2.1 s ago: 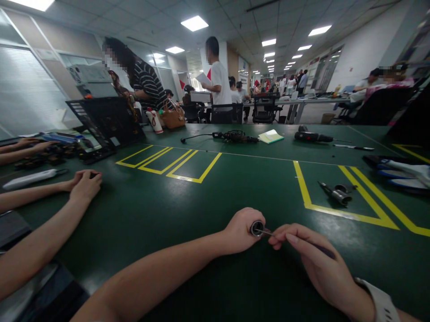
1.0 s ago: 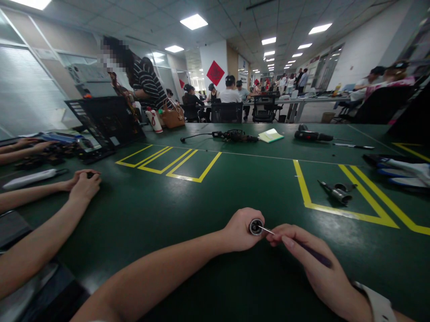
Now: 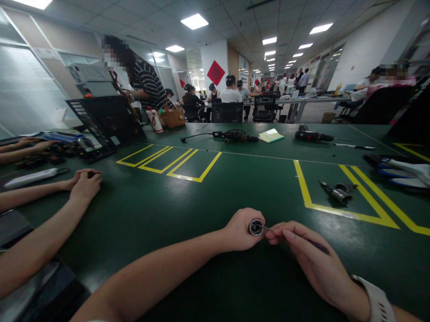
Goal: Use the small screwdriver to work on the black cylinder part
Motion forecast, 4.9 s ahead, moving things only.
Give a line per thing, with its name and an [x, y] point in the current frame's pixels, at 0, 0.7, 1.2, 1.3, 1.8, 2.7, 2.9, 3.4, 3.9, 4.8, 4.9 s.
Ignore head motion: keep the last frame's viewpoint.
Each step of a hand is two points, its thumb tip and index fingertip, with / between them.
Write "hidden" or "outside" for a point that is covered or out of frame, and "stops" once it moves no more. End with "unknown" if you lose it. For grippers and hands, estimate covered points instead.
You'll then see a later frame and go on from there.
small purple-handled screwdriver: [300, 238] [298, 236] [301, 242] [301, 241] [306, 233] [309, 238] [302, 246] [301, 237] [302, 249] [300, 242] [299, 239]
black metal cylinder part with shaft: [255, 227] [256, 228] [255, 227] [256, 227] [251, 217] [255, 221] [256, 225] [258, 230] [260, 231] [256, 227] [257, 227]
left hand: [268, 235]/[262, 233] [267, 235]/[262, 233] [266, 233]/[260, 232] [265, 233]/[261, 232] [260, 220]/[255, 221] [263, 226]/[261, 224] [264, 226]/[259, 226] [262, 230]/[261, 231] stops
right hand: [284, 230]/[273, 235] [284, 229]/[274, 234] [286, 231]/[276, 238] [286, 230]/[276, 239] [292, 222]/[284, 230] [296, 226]/[288, 235] [286, 235]/[276, 245] [284, 227]/[276, 237] [282, 237]/[277, 251] [284, 233]/[275, 243] [285, 229]/[276, 238]

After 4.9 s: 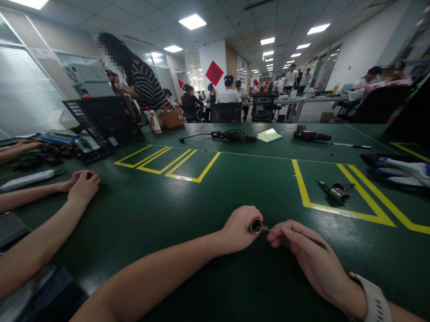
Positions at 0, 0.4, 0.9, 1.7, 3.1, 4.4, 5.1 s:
small purple-handled screwdriver: [297, 238] [298, 244] [295, 239] [297, 242] [296, 243] [290, 231] [299, 228]
black metal cylinder part with shaft: [255, 226] [254, 224] [253, 223] [253, 221] [254, 224] [253, 220] [252, 217]
left hand: [264, 229]/[259, 229] [263, 225]/[257, 227] [263, 227]/[257, 227] [264, 224]/[256, 225] [263, 223]/[257, 227] [258, 221]/[255, 224] [258, 221]/[255, 221]
right hand: [283, 228]/[274, 237] [280, 235]/[273, 244] [282, 232]/[271, 237] [285, 233]/[273, 237] [281, 236]/[272, 242] [282, 220]/[276, 230] [290, 215]/[288, 227]

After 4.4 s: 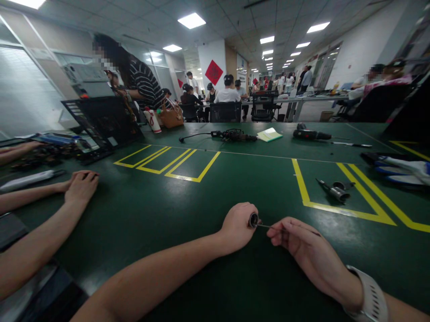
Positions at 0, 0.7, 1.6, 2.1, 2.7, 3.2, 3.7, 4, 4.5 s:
small purple-handled screwdriver: [290, 231] [299, 228] [270, 213] [309, 227] [295, 255] [294, 233] [298, 238] [299, 239] [295, 235]
black metal cylinder part with shaft: [253, 220] [252, 217] [244, 208] [249, 215] [256, 229] [255, 230] [257, 232] [256, 229] [254, 228]
left hand: [258, 221]/[255, 223] [258, 220]/[256, 220] [252, 211]/[248, 210] [261, 221]/[255, 214] [264, 232]/[261, 231] [261, 232]/[261, 234] [260, 233]/[261, 235] [260, 231]/[260, 233] [259, 230]/[259, 232]
right hand: [282, 220]/[276, 230] [290, 214]/[288, 227] [264, 220]/[262, 218] [292, 223]/[280, 217] [282, 254]/[277, 254] [288, 224]/[284, 236] [287, 230]/[283, 244] [286, 230]/[281, 242] [288, 226]/[286, 237]

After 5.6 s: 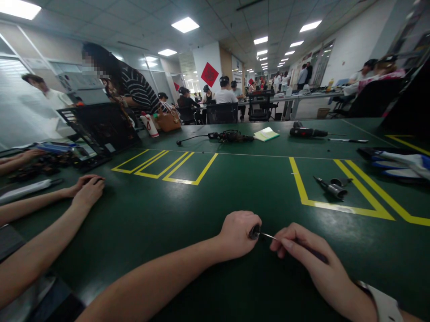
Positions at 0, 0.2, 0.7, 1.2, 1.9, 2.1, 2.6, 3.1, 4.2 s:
small purple-handled screwdriver: [296, 245] [293, 235] [295, 241] [296, 247] [296, 246] [292, 238] [290, 234] [289, 231] [297, 229]
right hand: [281, 237]/[278, 250] [285, 227]/[284, 238] [283, 234]/[279, 246] [281, 236]/[277, 248] [281, 236]/[278, 248] [283, 229]/[283, 242] [282, 226]/[283, 236] [287, 222]/[288, 231] [289, 220]/[291, 230]

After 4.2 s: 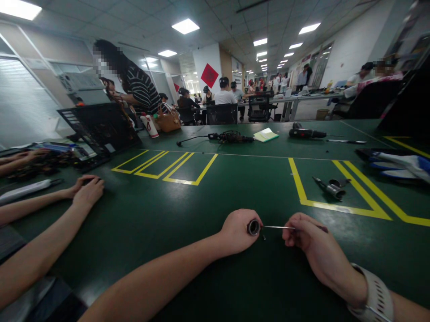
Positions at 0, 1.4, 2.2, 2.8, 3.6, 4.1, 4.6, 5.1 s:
small purple-handled screwdriver: [296, 228] [302, 226] [359, 221] [329, 188] [292, 241] [349, 264] [283, 264] [308, 231]
black metal cylinder part with shaft: [253, 227] [283, 229] [347, 225] [292, 175] stops
black metal cylinder part with shaft: [333, 191] [333, 191] [333, 191] [337, 189] [267, 233] [261, 227] [253, 215] [252, 211]
left hand: [259, 232]/[261, 229] [289, 235]/[287, 222] [348, 235]/[340, 207] [294, 226]/[288, 201] [265, 240]/[274, 228] [260, 237]/[275, 233] [256, 226]/[258, 209] [255, 220]/[256, 203]
right hand: [288, 220]/[290, 229] [303, 234]/[286, 227] [348, 219]/[338, 212] [329, 192]/[330, 189] [284, 240]/[283, 241] [330, 264]/[323, 239] [279, 267]/[267, 261] [296, 229]/[286, 227]

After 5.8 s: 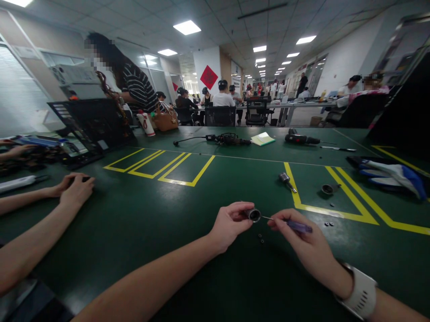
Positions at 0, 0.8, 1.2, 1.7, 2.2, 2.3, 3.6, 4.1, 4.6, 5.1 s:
small purple-handled screwdriver: [289, 224] [290, 219] [289, 224] [293, 225] [295, 228] [295, 228] [279, 254] [296, 236] [289, 228] [286, 224]
black metal cylinder part with shaft: [253, 216] [254, 220] [254, 222] [261, 225] [251, 214] [250, 213] [248, 219] [245, 215] stops
left hand: [254, 224]/[256, 207] [254, 231]/[260, 216] [253, 232]/[262, 220] [261, 236]/[264, 220] [254, 225]/[253, 204] [253, 224]/[252, 204] [253, 222]/[252, 213] [249, 218]/[248, 209] stops
right hand: [277, 221]/[271, 225] [282, 214]/[279, 220] [281, 217]/[281, 225] [277, 220]/[278, 228] [281, 224]/[281, 235] [281, 225]/[280, 236] [273, 254]/[260, 245] [282, 231]/[278, 241] [280, 219]/[278, 229] [277, 215]/[276, 225]

